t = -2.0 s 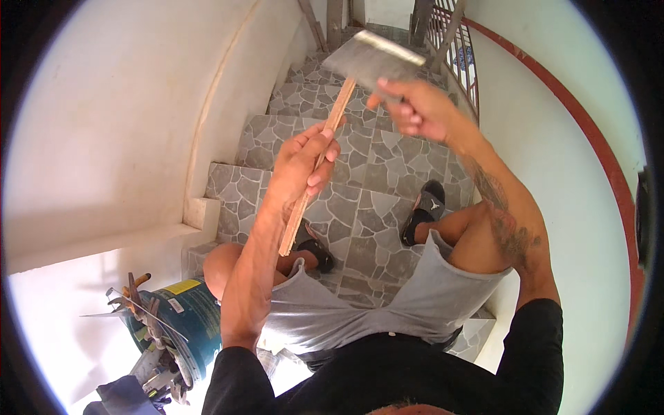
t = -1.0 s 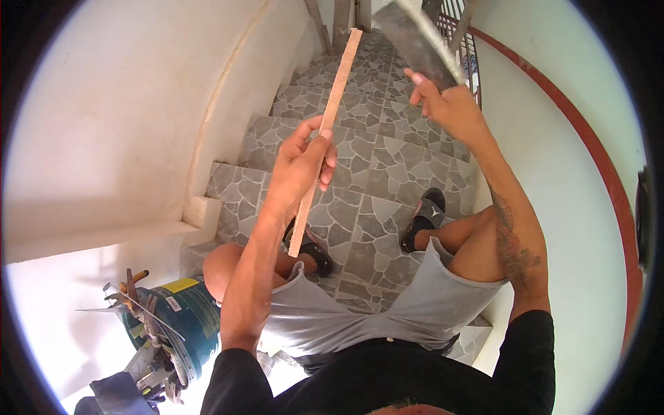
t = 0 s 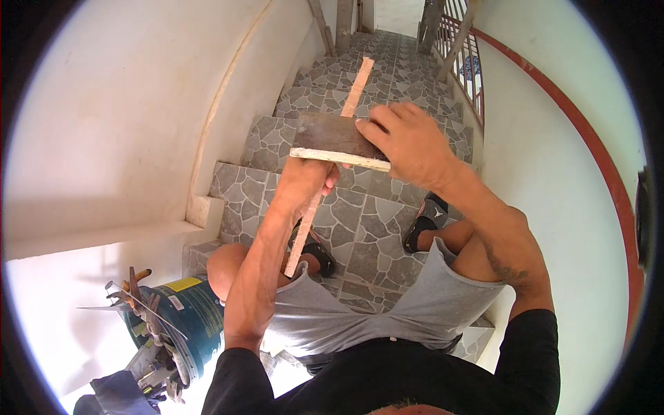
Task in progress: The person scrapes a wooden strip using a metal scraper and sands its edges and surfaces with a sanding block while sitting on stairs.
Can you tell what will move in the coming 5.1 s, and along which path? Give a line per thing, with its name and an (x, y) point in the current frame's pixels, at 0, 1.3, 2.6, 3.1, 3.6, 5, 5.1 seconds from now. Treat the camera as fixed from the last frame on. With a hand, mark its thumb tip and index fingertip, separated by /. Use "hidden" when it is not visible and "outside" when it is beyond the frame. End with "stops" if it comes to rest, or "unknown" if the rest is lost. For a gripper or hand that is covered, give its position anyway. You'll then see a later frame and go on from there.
thin wooden strip: (326, 168) (336, 164) (333, 160) (334, 156) (330, 162) (322, 163) (328, 161)
metal scraper with white grip: (340, 142) (376, 72) (386, 60) (385, 54) (376, 60) (349, 94) (388, 47)
left hand: (331, 146)/(342, 151) (348, 143)/(353, 140) (342, 140)/(348, 138) (344, 135)/(346, 132) (335, 131)/(350, 132) (327, 127)/(339, 128) (334, 130)/(345, 134)
right hand: (385, 150)/(356, 118) (419, 92)/(403, 69) (394, 78)/(385, 91) (397, 69)/(387, 81) (392, 72)/(385, 89) (382, 96)/(375, 110) (396, 64)/(394, 90)

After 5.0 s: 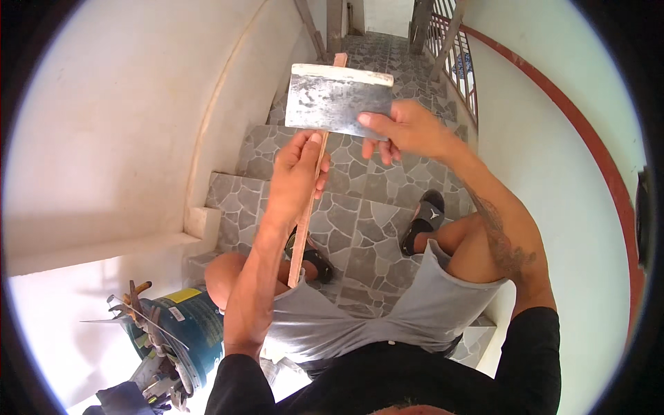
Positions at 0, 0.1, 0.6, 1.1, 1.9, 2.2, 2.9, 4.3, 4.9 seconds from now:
thin wooden strip: (315, 171) (321, 169) (317, 172) (317, 168) (313, 165) (323, 156) (326, 157) (313, 171) (354, 134)
metal scraper with white grip: (339, 101) (378, 51) (407, 37) (356, 71) (414, 35) (417, 34) (397, 47) (329, 123) (352, 105)
left hand: (318, 135)/(331, 135) (326, 138)/(337, 141) (323, 139)/(336, 140) (324, 146)/(331, 127) (319, 142)/(324, 127) (322, 135)/(331, 123) (337, 146)/(338, 140) (309, 142)/(329, 139) (347, 141)/(353, 138)
right hand: (373, 101)/(367, 116) (386, 68)/(386, 94) (407, 58)/(411, 83) (403, 92)/(383, 66) (415, 68)/(415, 79) (419, 55)/(403, 79) (407, 63)/(395, 77) (384, 108)/(350, 84) (351, 119)/(338, 136)

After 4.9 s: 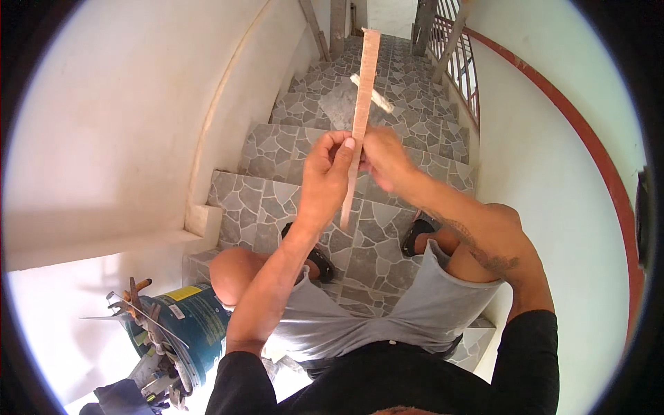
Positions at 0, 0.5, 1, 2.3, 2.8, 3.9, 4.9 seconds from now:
thin wooden strip: (358, 135) (351, 127) (356, 143) (361, 139) (354, 154) (365, 140) (358, 143)
metal scraper with white grip: (356, 106) (352, 100) (353, 98) (340, 117) (327, 141) (350, 103) (344, 87)
left hand: (351, 141)/(357, 139) (329, 124)/(320, 115) (292, 112)/(290, 110) (277, 112)/(278, 111) (264, 108)/(268, 110) (251, 114)/(265, 119) (263, 112)/(272, 110)
right hand: (355, 120)/(341, 136) (357, 112)/(346, 143) (356, 112)/(356, 147) (351, 121)/(358, 143) (347, 141)/(354, 156) (352, 118)/(365, 148) (352, 116)/(363, 124)

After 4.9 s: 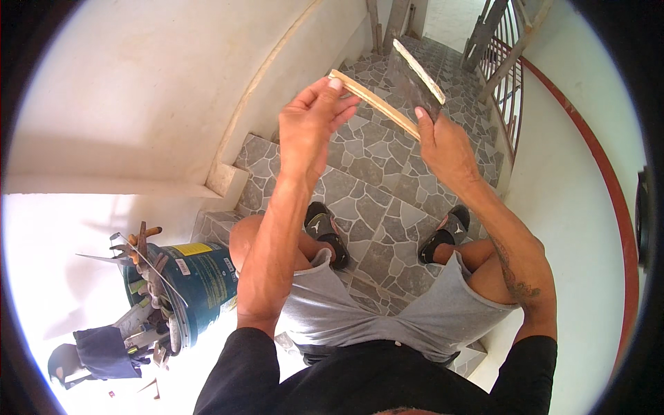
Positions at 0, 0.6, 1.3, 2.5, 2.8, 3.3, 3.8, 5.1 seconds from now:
thin wooden strip: (420, 138) (419, 141) (419, 144) (419, 139) (420, 137) (417, 138) (419, 138) (400, 135)
metal scraper with white grip: (416, 81) (414, 99) (404, 119) (416, 103) (419, 102) (415, 103) (422, 101) (405, 118)
left hand: (337, 82)/(342, 83) (365, 92)/(367, 91) (368, 94)/(371, 92) (369, 95)/(375, 102) (386, 110)/(392, 109) (390, 112)/(389, 116) (387, 113)/(388, 121) (399, 118)/(394, 114)
right hand: (419, 111)/(424, 122) (411, 116)/(414, 146) (412, 125)/(409, 146) (416, 116)/(415, 149) (418, 115)/(416, 145) (413, 118)/(413, 150) (418, 116)/(413, 145) (408, 126)/(404, 155)

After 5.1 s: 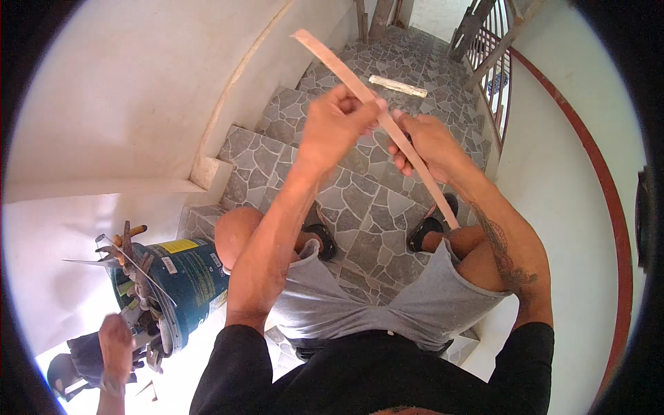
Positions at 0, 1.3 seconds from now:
thin wooden strip: (387, 121) (400, 129)
metal scraper with white grip: (392, 105) (401, 93)
left hand: (387, 105)/(381, 101) (359, 107)/(359, 96)
right hand: (395, 112)/(391, 142) (405, 111)/(422, 134)

